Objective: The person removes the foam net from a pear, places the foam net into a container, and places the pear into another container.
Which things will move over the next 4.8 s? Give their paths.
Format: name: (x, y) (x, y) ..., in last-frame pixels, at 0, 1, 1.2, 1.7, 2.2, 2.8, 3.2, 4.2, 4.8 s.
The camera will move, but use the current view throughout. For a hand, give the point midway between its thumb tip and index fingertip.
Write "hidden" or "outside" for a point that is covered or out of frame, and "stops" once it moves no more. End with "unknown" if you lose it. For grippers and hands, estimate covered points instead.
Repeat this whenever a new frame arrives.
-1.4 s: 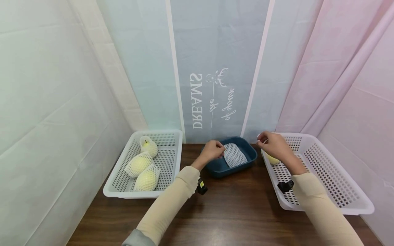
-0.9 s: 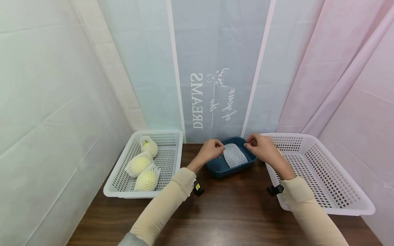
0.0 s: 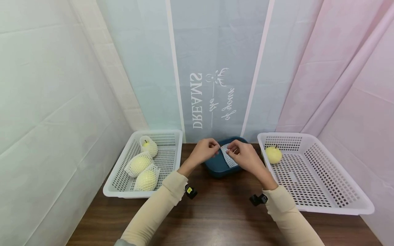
left hand: (223, 148) (211, 145) (207, 144) (196, 141) (186, 139) (178, 138) (173, 136) (160, 137) (153, 139)
right hand: (231, 151) (211, 159) (207, 159) (198, 159) (191, 157) (186, 158) (185, 157) (183, 158) (181, 158)

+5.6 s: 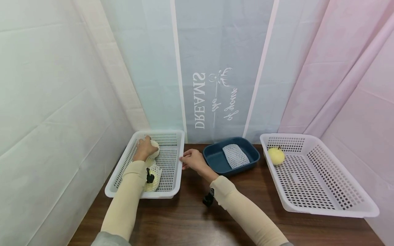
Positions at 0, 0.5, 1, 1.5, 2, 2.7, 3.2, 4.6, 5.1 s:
yellow pear: (152, 148) (152, 149) (153, 149) (153, 148) (154, 147) (156, 145) (158, 144) (175, 140) (182, 142)
white foam net: (153, 148) (154, 148) (154, 148) (154, 147) (155, 146) (157, 144) (159, 143) (175, 139) (183, 142)
left hand: (154, 144) (155, 146) (157, 147) (157, 146) (158, 144) (160, 142) (163, 141) (181, 139) (187, 141)
right hand: (183, 158) (183, 158) (183, 158) (183, 158) (183, 158) (183, 158) (183, 158) (188, 154) (192, 150)

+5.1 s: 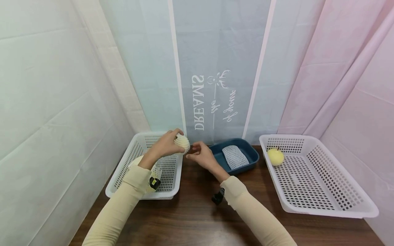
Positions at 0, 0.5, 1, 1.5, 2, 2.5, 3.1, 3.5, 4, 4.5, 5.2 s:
yellow pear: (181, 144) (187, 147) (188, 149) (191, 149) (196, 148) (200, 149) (205, 151) (209, 155) (212, 162) (215, 170) (215, 177)
white foam net: (182, 143) (187, 147) (188, 148) (191, 149) (195, 147) (199, 147) (204, 150) (208, 154) (212, 161) (214, 168) (215, 176)
left hand: (186, 143) (193, 147) (194, 148) (194, 145) (194, 141) (201, 148) (206, 152) (211, 156) (215, 162) (218, 170) (218, 178)
right hand: (192, 151) (193, 149) (194, 150) (198, 150) (203, 149) (209, 149) (213, 154) (217, 158) (222, 165) (224, 172) (224, 180)

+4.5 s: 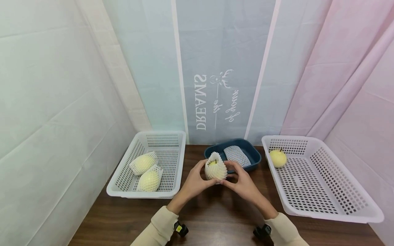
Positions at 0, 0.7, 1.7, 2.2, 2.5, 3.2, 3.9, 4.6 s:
yellow pear: (216, 170) (217, 177) (217, 189) stops
white foam net: (215, 169) (216, 177) (217, 189) (217, 191) (217, 193) (217, 193) stops
left hand: (219, 170) (219, 179) (221, 192) stops
right hand: (225, 173) (225, 180) (225, 192) (225, 193) (225, 195) (228, 184) (213, 186) (219, 192)

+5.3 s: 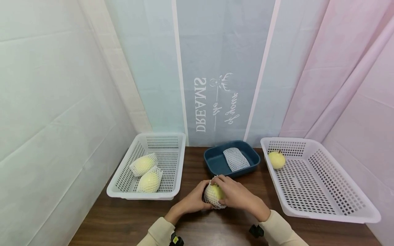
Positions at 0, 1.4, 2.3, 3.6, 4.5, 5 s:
yellow pear: (215, 193) (216, 190) (219, 185) (220, 177) (225, 168) (231, 162)
white foam net: (213, 195) (212, 195) (213, 191) (213, 190) (215, 186) (217, 183)
right hand: (219, 196) (218, 194) (222, 188) (222, 179) (227, 170) (233, 164)

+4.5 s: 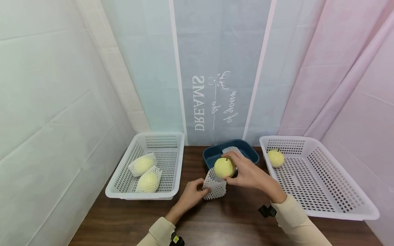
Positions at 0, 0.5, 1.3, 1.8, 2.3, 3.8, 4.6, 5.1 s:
yellow pear: (224, 167) (231, 162) (241, 153) (248, 150) (254, 146) (274, 143) (286, 141) (292, 143)
white foam net: (214, 185) (216, 182) (220, 174) (224, 169) (227, 164) (232, 153) stops
left hand: (214, 190) (215, 188) (219, 181) (224, 175) (227, 170) (233, 157) stops
right hand: (226, 169) (232, 163) (244, 154) (250, 151) (257, 147) (278, 142) (291, 140) (298, 142)

